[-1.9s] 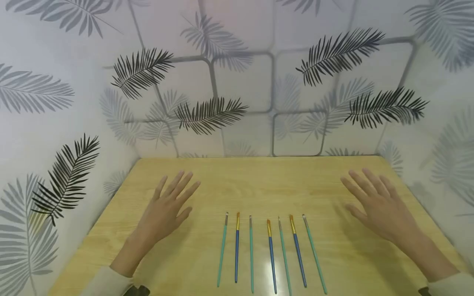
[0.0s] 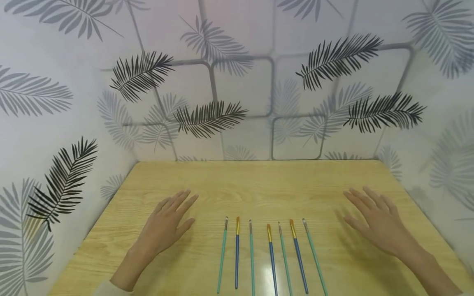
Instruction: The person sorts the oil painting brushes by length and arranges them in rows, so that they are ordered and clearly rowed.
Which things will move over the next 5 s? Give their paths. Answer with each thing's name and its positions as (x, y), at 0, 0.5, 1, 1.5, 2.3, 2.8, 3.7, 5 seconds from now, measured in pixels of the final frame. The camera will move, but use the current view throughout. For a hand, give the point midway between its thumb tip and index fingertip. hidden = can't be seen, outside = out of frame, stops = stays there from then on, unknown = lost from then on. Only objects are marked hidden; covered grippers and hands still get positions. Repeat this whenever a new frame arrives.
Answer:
left hand: (200, 202) (204, 208) (211, 213) (223, 222) (234, 237) (238, 241) (240, 246) (239, 242)
right hand: (337, 199) (333, 202) (329, 206) (322, 214) (300, 229) (293, 234) (291, 242) (292, 246)

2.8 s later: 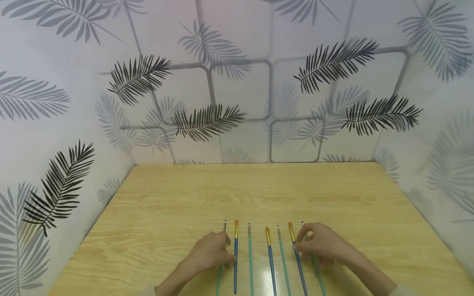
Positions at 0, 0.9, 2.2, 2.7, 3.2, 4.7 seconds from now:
blue paintbrush with gold ferrule: (236, 257) (235, 256) (237, 254) (236, 249) (235, 241) (227, 216)
blue paintbrush with gold ferrule: (298, 259) (295, 259) (296, 257) (295, 254) (296, 246) (293, 226)
left hand: (236, 244) (238, 249) (237, 245) (237, 238) (235, 229) (229, 208)
right hand: (291, 237) (289, 245) (291, 249) (289, 244) (291, 237) (287, 218)

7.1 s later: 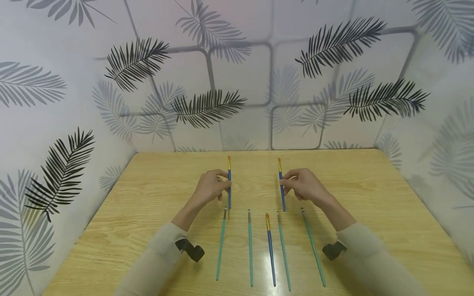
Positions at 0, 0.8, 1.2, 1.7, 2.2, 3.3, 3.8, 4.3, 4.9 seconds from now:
blue paintbrush with gold ferrule: (281, 185) (273, 179) (269, 179) (260, 179) (255, 180) (248, 181) stops
right hand: (278, 178) (270, 174) (266, 174) (259, 175) (254, 176) (249, 180) (252, 178) (253, 173) (256, 172)

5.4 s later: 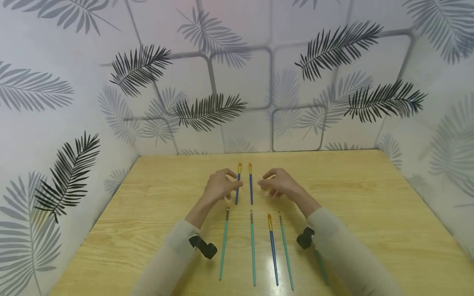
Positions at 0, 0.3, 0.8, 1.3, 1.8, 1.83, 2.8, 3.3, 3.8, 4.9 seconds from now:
left hand: (241, 178) (242, 181) (245, 190) (246, 197) (248, 207) (248, 207) (249, 221) (250, 227) (252, 230) (253, 235)
right hand: (260, 177) (262, 179) (264, 186) (266, 191) (268, 198) (268, 198) (272, 209) (272, 217) (272, 224) (272, 236)

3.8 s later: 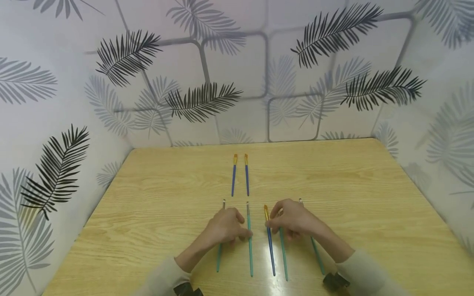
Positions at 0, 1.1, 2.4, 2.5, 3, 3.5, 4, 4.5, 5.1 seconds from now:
blue paintbrush with gold ferrule: (270, 240) (270, 240) (270, 239) (271, 239) (270, 234) (273, 216) (275, 205) (274, 201) (275, 199)
long teal paintbrush: (250, 239) (250, 239) (248, 239) (248, 240) (247, 238) (239, 233) (234, 234) (231, 234) (230, 233)
left hand: (248, 222) (249, 228) (247, 227) (247, 227) (245, 225) (240, 217) (234, 221) (230, 221) (229, 222)
right hand: (268, 216) (268, 228) (269, 229) (269, 228) (268, 221) (270, 205) (271, 194) (271, 191) (271, 188)

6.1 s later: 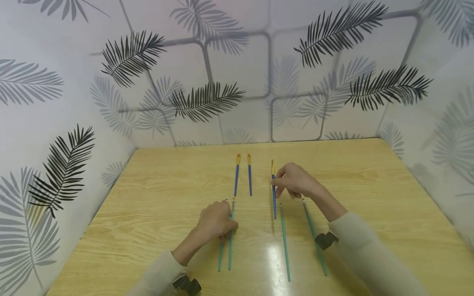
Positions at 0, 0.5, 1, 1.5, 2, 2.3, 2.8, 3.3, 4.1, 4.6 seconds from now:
blue paintbrush with gold ferrule: (274, 190) (271, 184) (269, 181) (267, 175) (267, 173) (267, 173) (266, 175) stops
left hand: (233, 219) (248, 222) (267, 225) (276, 232) (277, 231) (278, 232) (279, 232) (275, 230) (272, 231) (271, 232)
right hand: (270, 181) (268, 176) (267, 172) (265, 168) (265, 166) (265, 166) (264, 168) (263, 170) (261, 172) (265, 169)

